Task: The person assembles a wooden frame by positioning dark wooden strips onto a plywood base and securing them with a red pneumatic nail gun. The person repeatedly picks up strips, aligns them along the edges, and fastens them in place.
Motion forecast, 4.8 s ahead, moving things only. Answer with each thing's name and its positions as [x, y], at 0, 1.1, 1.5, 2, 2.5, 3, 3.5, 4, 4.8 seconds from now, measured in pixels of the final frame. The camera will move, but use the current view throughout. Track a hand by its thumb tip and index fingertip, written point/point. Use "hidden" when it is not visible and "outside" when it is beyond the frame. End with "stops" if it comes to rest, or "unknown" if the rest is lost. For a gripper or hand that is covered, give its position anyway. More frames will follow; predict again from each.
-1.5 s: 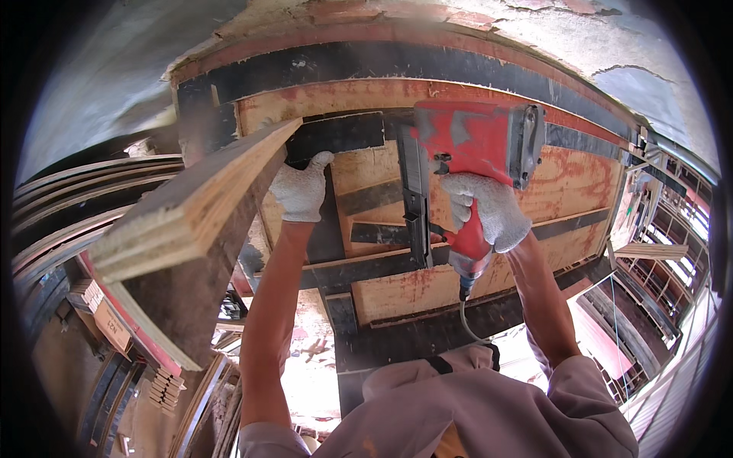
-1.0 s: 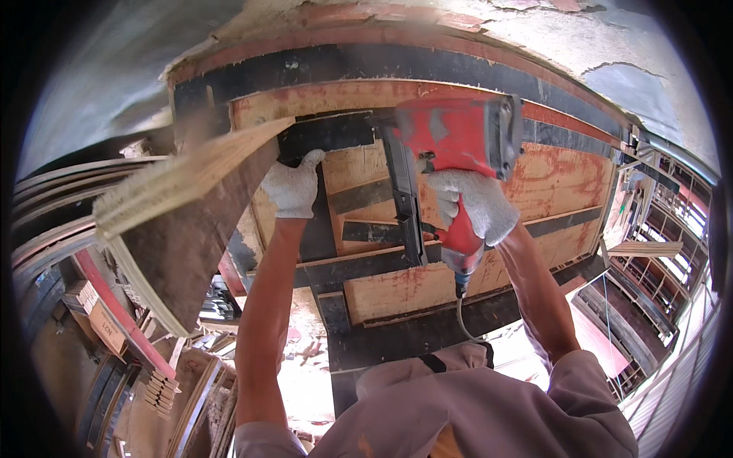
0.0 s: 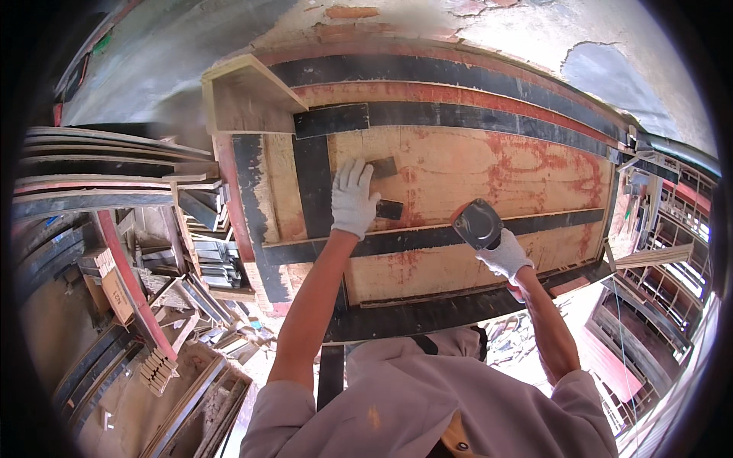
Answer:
red pneumatic nail gun: [481, 229] [476, 234] [422, 227] [342, 199] [351, 198] [344, 195] [362, 189] [343, 180] [460, 245]
small brown plywood block: [373, 169] [300, 123] [305, 129] [305, 122] [305, 120] [305, 121] stops
left hand: [377, 195]/[369, 165] [322, 132]/[294, 135] [320, 132]/[287, 111] [315, 132]/[295, 118] [314, 130]/[289, 115] [313, 131]/[292, 118] [277, 98]/[270, 72] [210, 96]/[234, 68] [345, 181]/[318, 149]
right hand: [475, 246]/[480, 243] [470, 254]/[474, 250] [421, 237]/[424, 206] [355, 207]/[350, 180] [367, 208]/[360, 181] [361, 206]/[357, 181] [384, 190]/[375, 161] [363, 180]/[354, 150] [470, 252]/[470, 225]

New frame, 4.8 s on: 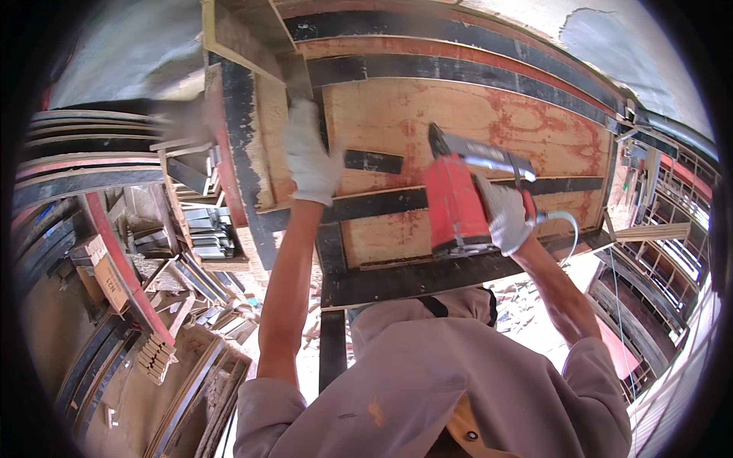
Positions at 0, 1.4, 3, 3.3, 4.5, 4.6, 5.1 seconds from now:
red pneumatic nail gun: [464, 197] [396, 253] [344, 297] [337, 302] [545, 355] [539, 354] [582, 307]
small black plywood block: [373, 163] [332, 276] hidden hidden hidden hidden hidden
left hand: [340, 135]/[310, 103] [331, 261]/[327, 261] [287, 389]/[318, 368] [295, 390]/[327, 377] [268, 289]/[272, 275] [300, 279]/[304, 273] [521, 258]/[515, 251]
right hand: [474, 205]/[473, 176] [410, 257]/[409, 238] [380, 273]/[391, 277] [378, 277]/[389, 279] [514, 338]/[519, 330] [507, 345]/[511, 337] [465, 353]/[462, 355]

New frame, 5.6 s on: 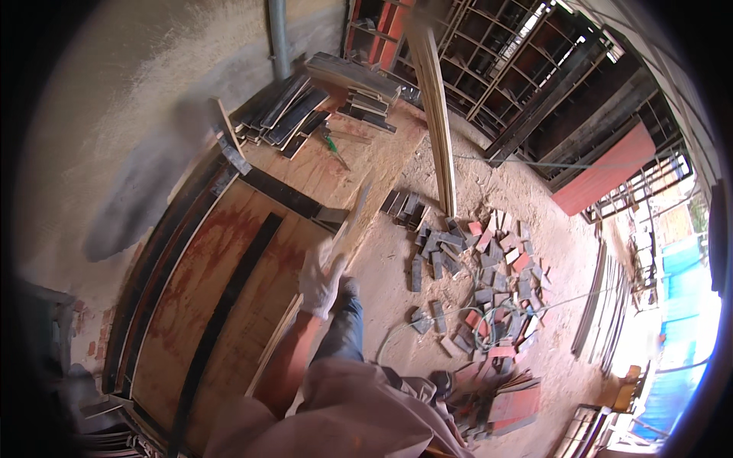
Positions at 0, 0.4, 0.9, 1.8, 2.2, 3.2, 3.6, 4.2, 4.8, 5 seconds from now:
red pneumatic nail gun: [375, 272] [410, 211] [362, 153] [360, 147] stops
long black plywood strip: [218, 321] [218, 321] [218, 321] [218, 321] [218, 321] [218, 321] [218, 321] [218, 321] [266, 287] [251, 269]
bunch of medium black plywood strips: [355, 72] [355, 72] [355, 72] [349, 69] [331, 130] [271, 295] stops
short black plywood piece: [293, 145] [293, 145] [293, 145] [293, 145] [293, 145] [293, 150] [292, 156] [253, 200] stops
left hand: [341, 255]/[328, 242] [367, 191]/[374, 191] [326, 207]/[337, 214] [325, 206]/[337, 216] [336, 195]/[345, 198] [293, 309]/[298, 311] [308, 300]/[313, 304] [313, 303]/[315, 303] [209, 358]/[200, 321] [179, 308]/[174, 297]
right hand: [426, 376]/[427, 377] [417, 240]/[419, 230] [364, 186]/[364, 172] [378, 103]/[381, 97] [402, 142]/[393, 144] [304, 163]/[296, 157] [285, 174]/[281, 170] [289, 228]/[272, 226] [342, 85]/[332, 78] [346, 79]/[339, 74]

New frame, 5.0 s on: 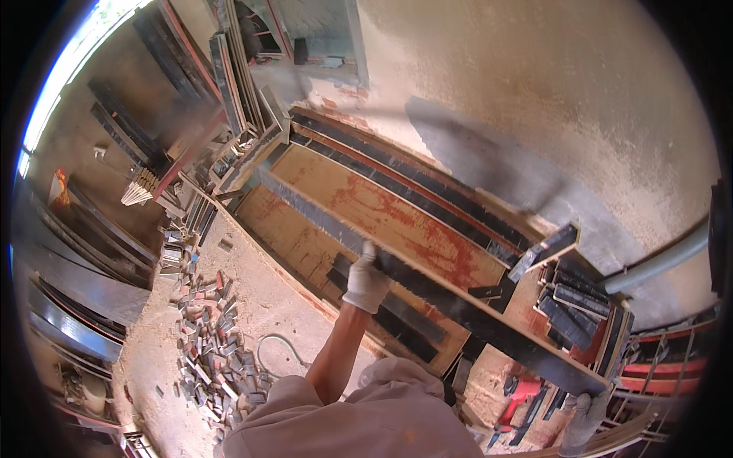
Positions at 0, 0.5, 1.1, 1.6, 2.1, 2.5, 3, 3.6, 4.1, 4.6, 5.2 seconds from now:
red pneumatic nail gun: [522, 401] [522, 401] [522, 401] [522, 401] [522, 401] [522, 401] [522, 401] [506, 401] [508, 394] [589, 349] [621, 250]
long black plywood strip: [418, 284] [439, 166] [453, 178] [448, 168] [454, 156] [461, 156] [464, 160] [456, 157] [467, 169] [473, 176] [483, 181]
left hand: [368, 239]/[379, 229] [400, 134]/[397, 137] [400, 133]/[406, 135] [392, 124]/[396, 128] [559, 203]/[558, 197] [562, 214]/[561, 213] [557, 206]/[557, 204] [554, 204]/[552, 202] [563, 217]/[558, 215] [568, 221]/[562, 218] [571, 222]/[566, 221]
right hand: [587, 393]/[594, 382] [587, 283]/[588, 275] [572, 241]/[575, 242] [567, 232]/[564, 235] [567, 228]/[565, 228] [568, 228]/[570, 225] [565, 223]/[567, 222] [491, 411]/[515, 411] [491, 397]/[520, 403] [580, 350]/[575, 353] [614, 274]/[612, 280]

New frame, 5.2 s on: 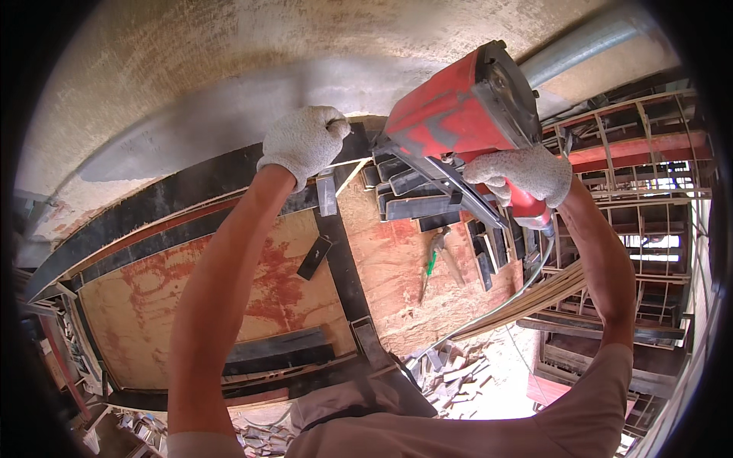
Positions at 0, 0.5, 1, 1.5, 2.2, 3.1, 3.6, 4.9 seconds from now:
red pneumatic nail gun: [467, 126] [459, 113] [466, 117] [461, 99] [458, 102] [490, 281] [422, 423] [373, 290]
long black plywood strip: [189, 189] [193, 184] [195, 185] [196, 182] [192, 183] [174, 183] stops
short black plywood piece: [315, 258] [315, 258] [315, 258] [315, 258] [315, 258] [315, 258] [317, 259] [342, 177]
left hand: [346, 125]/[339, 124] [343, 123]/[339, 125] [345, 124]/[340, 126] [342, 124]/[336, 121] [330, 117]/[328, 120] [348, 182]/[351, 178] [322, 274]/[303, 268] [342, 178]/[335, 175]
right hand: [474, 172]/[475, 182] [469, 165]/[463, 158] [479, 163]/[467, 162] [469, 142]/[479, 151] [456, 124]/[437, 130] [481, 297]/[482, 299] [406, 441]/[407, 440] [341, 295]/[334, 293]

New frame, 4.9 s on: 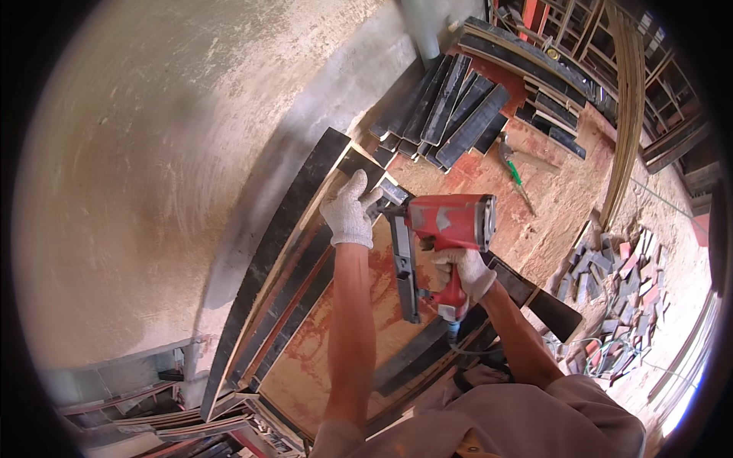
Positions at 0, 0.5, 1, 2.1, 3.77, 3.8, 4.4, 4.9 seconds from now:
red pneumatic nail gun: [442, 231] [405, 191] [395, 192] [400, 192] [337, 84] [336, 85] [341, 82] [467, 36]
long black plywood strip: [258, 269] [258, 269] [268, 240] [274, 234] [271, 260] [271, 261] [270, 263] [248, 282]
short black plywood piece: [360, 172] [358, 168] [360, 165] [366, 163] [346, 171] [345, 172] [344, 174] [350, 189]
left hand: [360, 172]/[355, 174] [351, 174]/[352, 173] [332, 176]/[341, 130] [348, 179]/[318, 111] [328, 151]/[352, 169] [329, 150]/[353, 169] [327, 151]/[362, 169] [423, 272]/[402, 262]
right hand: [433, 254]/[428, 257] [390, 212]/[373, 208] [385, 214]/[369, 205] [403, 210]/[386, 210] [368, 115]/[366, 113] [366, 111]/[360, 113] [368, 110]/[368, 112] [495, 40]/[526, 54]

